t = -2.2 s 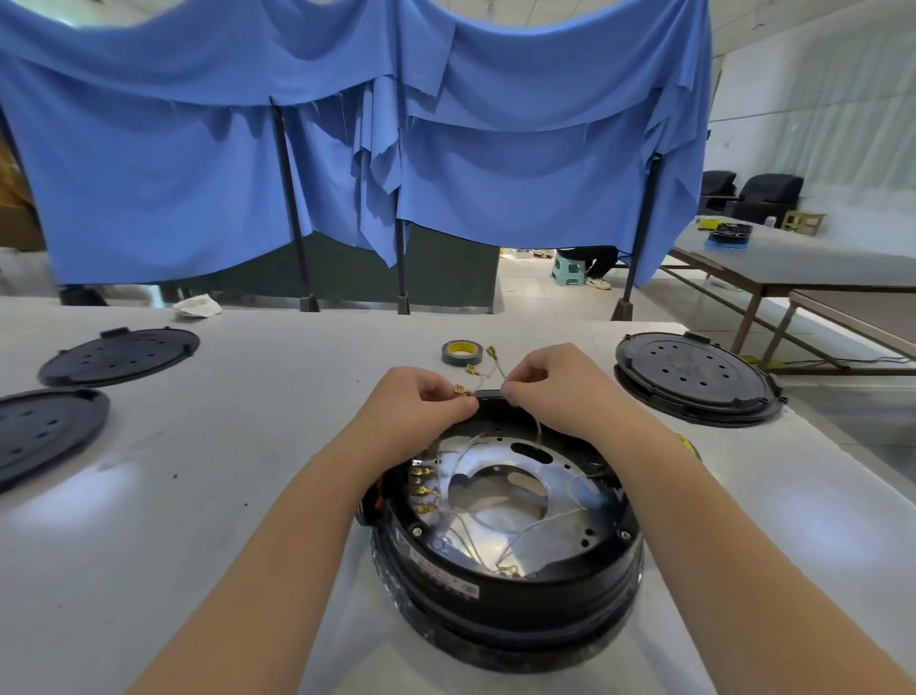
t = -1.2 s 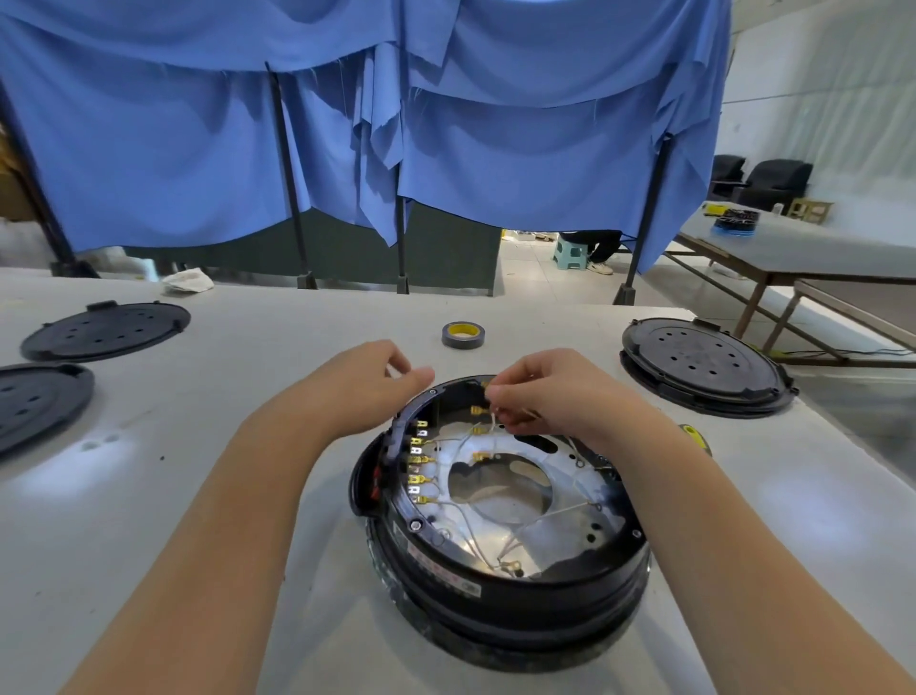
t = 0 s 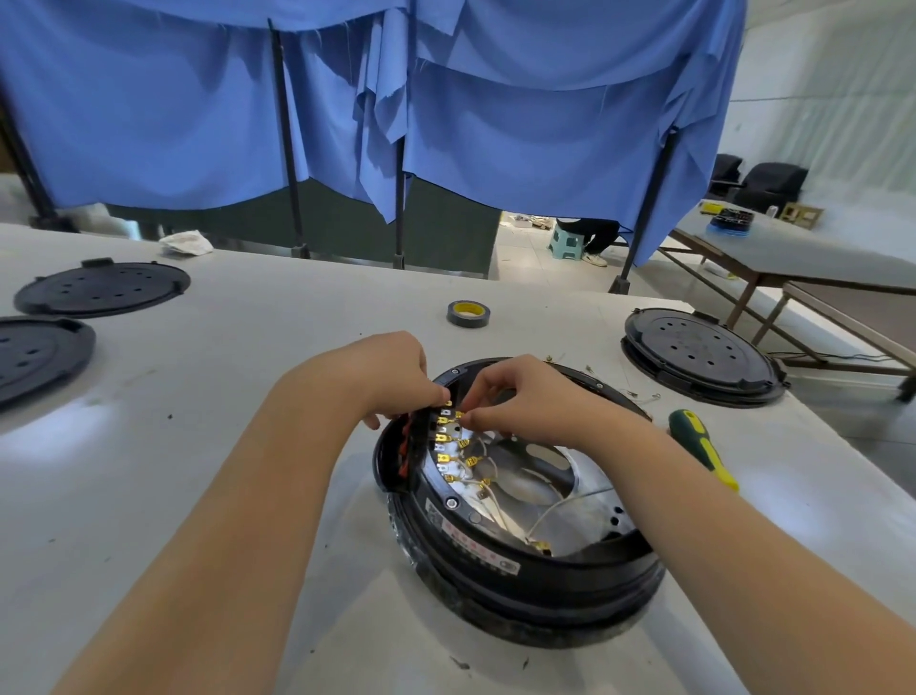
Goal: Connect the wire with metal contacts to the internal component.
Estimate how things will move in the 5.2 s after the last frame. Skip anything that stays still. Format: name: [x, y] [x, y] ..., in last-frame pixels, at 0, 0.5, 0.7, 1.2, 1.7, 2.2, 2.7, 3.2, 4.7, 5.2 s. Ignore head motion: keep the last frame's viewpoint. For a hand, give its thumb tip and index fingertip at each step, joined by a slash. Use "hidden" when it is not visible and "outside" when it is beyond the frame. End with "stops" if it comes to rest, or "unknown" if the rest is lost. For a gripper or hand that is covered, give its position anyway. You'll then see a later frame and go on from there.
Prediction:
right hand: [457, 418]/[461, 415] [457, 414]/[456, 414] [458, 416]/[457, 418] [454, 412]/[454, 417] [454, 411]/[451, 415] [454, 410]/[453, 415] [450, 410]/[452, 416] [446, 406]/[444, 416] [451, 430]/[460, 433] [450, 431]/[460, 434]

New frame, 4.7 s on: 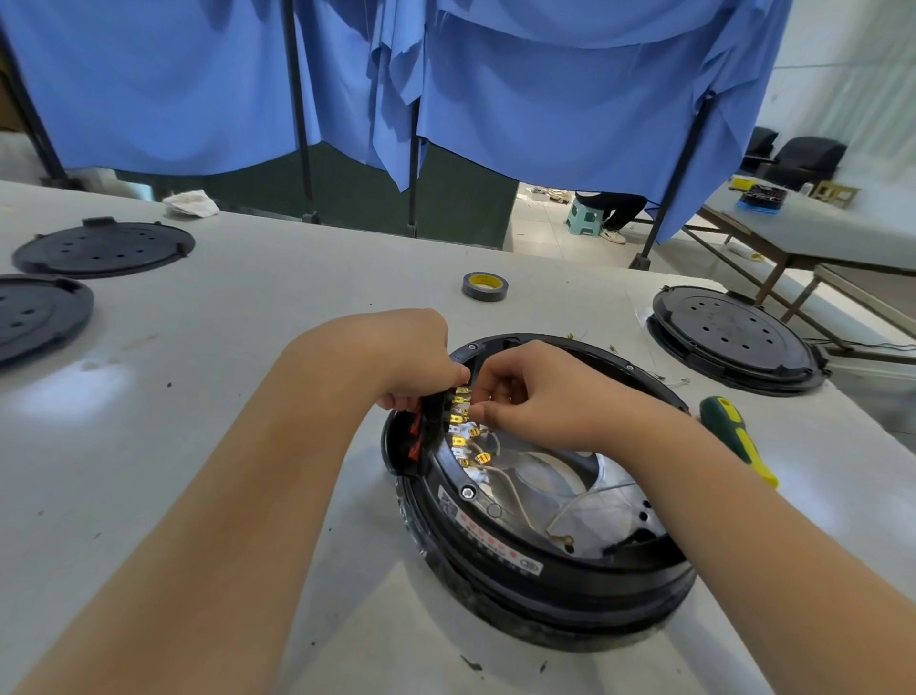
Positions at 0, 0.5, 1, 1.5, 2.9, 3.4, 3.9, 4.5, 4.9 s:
right hand: [466, 410]/[475, 414] [464, 411]/[475, 415] [464, 408]/[475, 414] [457, 408]/[473, 415] [462, 404]/[466, 407] [463, 435]/[464, 437] [456, 428]/[469, 440] [465, 429]/[476, 420] [457, 462]/[457, 454]

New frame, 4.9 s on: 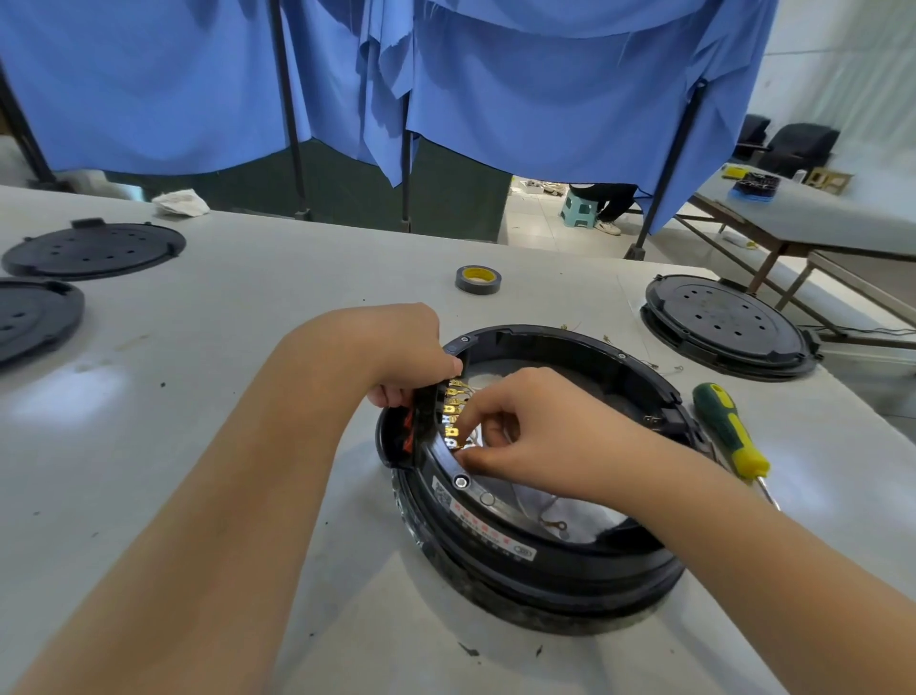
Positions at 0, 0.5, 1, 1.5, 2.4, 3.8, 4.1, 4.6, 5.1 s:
left hand: [453, 361]/[418, 376] [455, 359]/[420, 376] [453, 359]/[420, 375] [453, 360]/[420, 375] [463, 395]/[410, 409] [456, 396]/[410, 409] [458, 398]/[411, 411] [440, 371]/[412, 405] [438, 374]/[412, 407]
right hand: [450, 454]/[451, 445] [445, 455]/[457, 452] [443, 453]/[462, 453] [440, 446]/[467, 452] [449, 447]/[464, 453] [448, 433]/[462, 452] [448, 439]/[451, 437] [462, 374]/[463, 388] [456, 376]/[453, 385]

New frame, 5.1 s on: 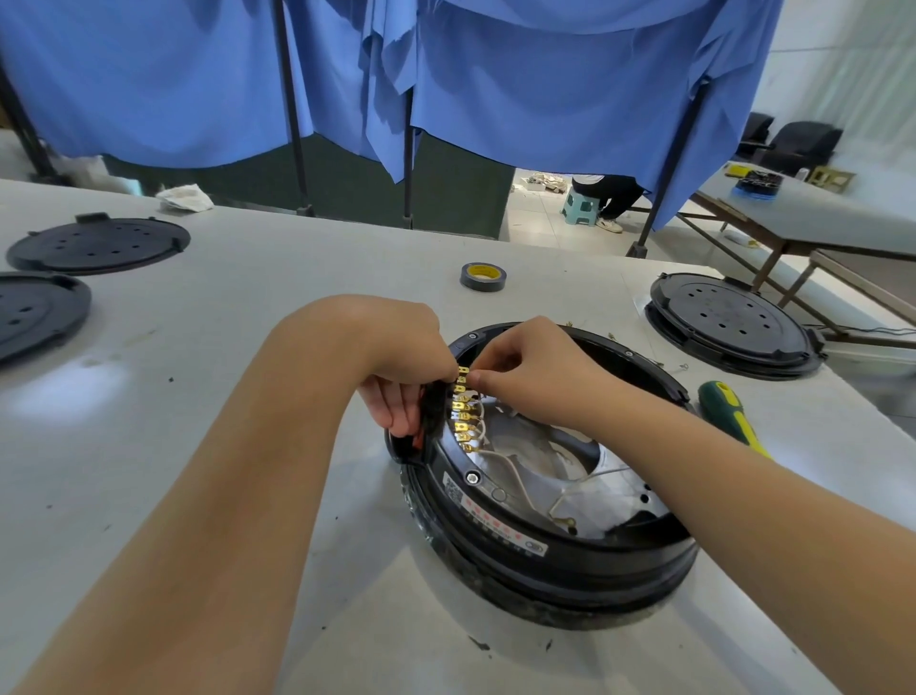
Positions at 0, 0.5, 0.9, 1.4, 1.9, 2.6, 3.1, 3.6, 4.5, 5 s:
white wire with brass connectors: [474, 388] [469, 389] [466, 386] [466, 386] [469, 386] [495, 391] stops
left hand: [446, 371]/[420, 404] [444, 372]/[419, 406] [446, 370]/[418, 406] [445, 370]/[417, 408] [446, 370]/[419, 405] [446, 368]/[419, 404] [443, 367]/[422, 408] [443, 369]/[421, 412] [464, 389]/[419, 412] [461, 390]/[422, 409]
right hand: [464, 373]/[462, 382] [466, 394]/[469, 400] [460, 396]/[462, 401] [459, 397]/[462, 404] [463, 385]/[465, 388] [462, 414]/[470, 427] [463, 412]/[470, 425] [460, 413]/[467, 425] [457, 451]/[469, 446] [458, 451]/[472, 451]

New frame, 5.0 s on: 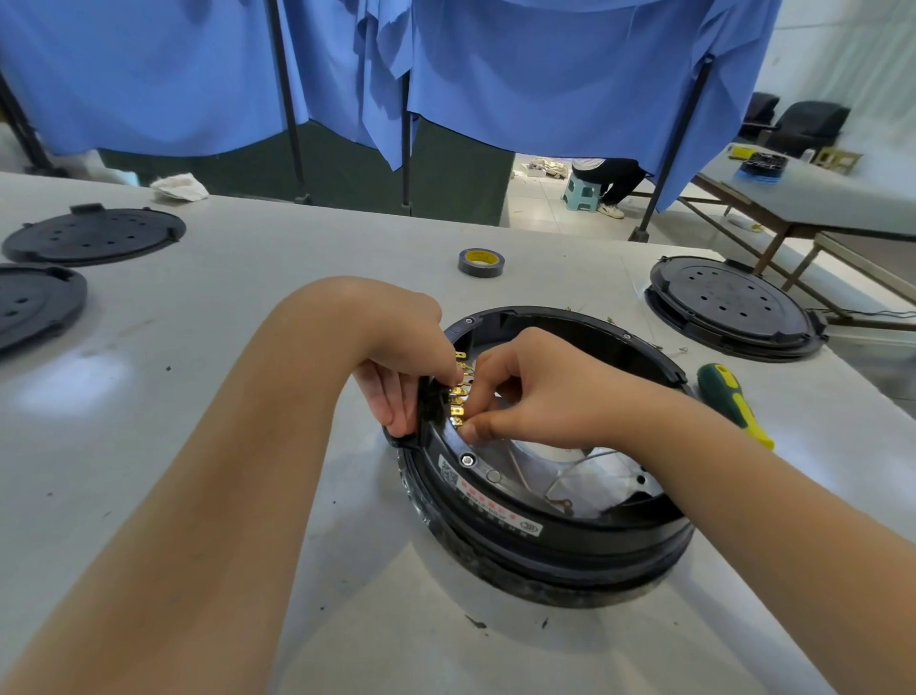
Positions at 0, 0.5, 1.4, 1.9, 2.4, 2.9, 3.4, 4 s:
short white wire with brass connectors: hidden hidden [606, 325] [601, 322] [596, 320] [593, 276] [539, 286] [515, 299]
left hand: [457, 375]/[418, 394] [458, 375]/[421, 392] [518, 320]/[506, 313] [518, 322]/[504, 311] [519, 324]/[505, 311] [519, 328]/[505, 307] [538, 302]/[537, 289] [508, 297]/[511, 309]
right hand: [453, 434]/[467, 434] [453, 432]/[457, 421] [615, 321]/[609, 319] [585, 327]/[585, 333] [592, 311]/[596, 315] [604, 268]/[594, 269] [546, 284]/[539, 262] [503, 314]/[507, 296]

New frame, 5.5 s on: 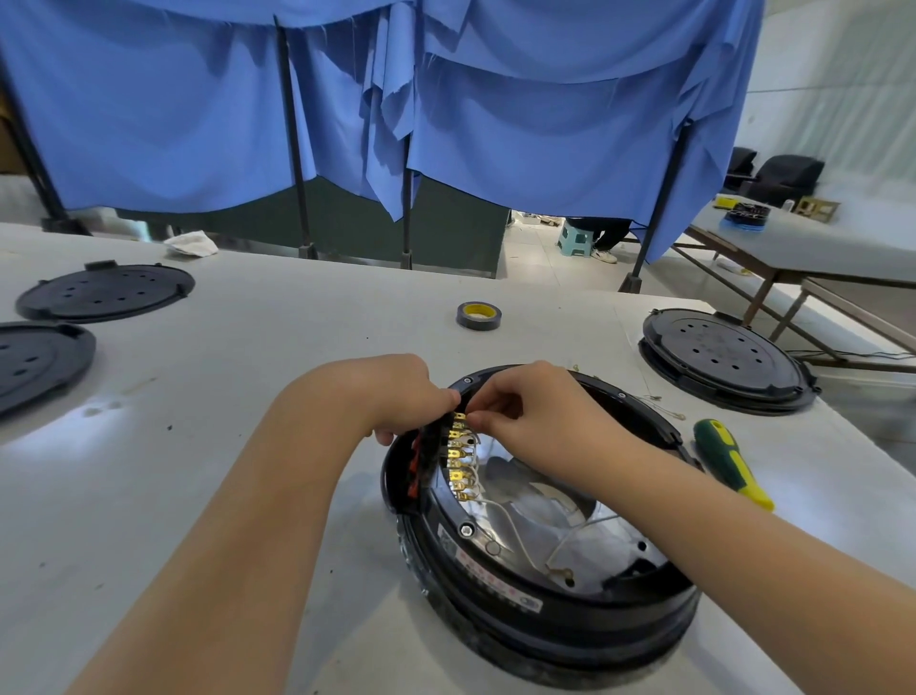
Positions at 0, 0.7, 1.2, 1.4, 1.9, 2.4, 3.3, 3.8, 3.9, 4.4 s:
short white wire with brass connectors: [467, 418] [467, 417] [465, 416] [464, 417] [463, 416] [462, 416] [460, 417] [488, 421] stops
right hand: [467, 414]/[461, 411] [467, 415]/[464, 416] [463, 414]/[461, 415] [460, 416]/[461, 418] [463, 415]/[457, 415] [467, 416]/[455, 410] [462, 417]/[453, 410] [573, 336]/[571, 334] [584, 359]/[582, 356] [574, 376]/[566, 375]

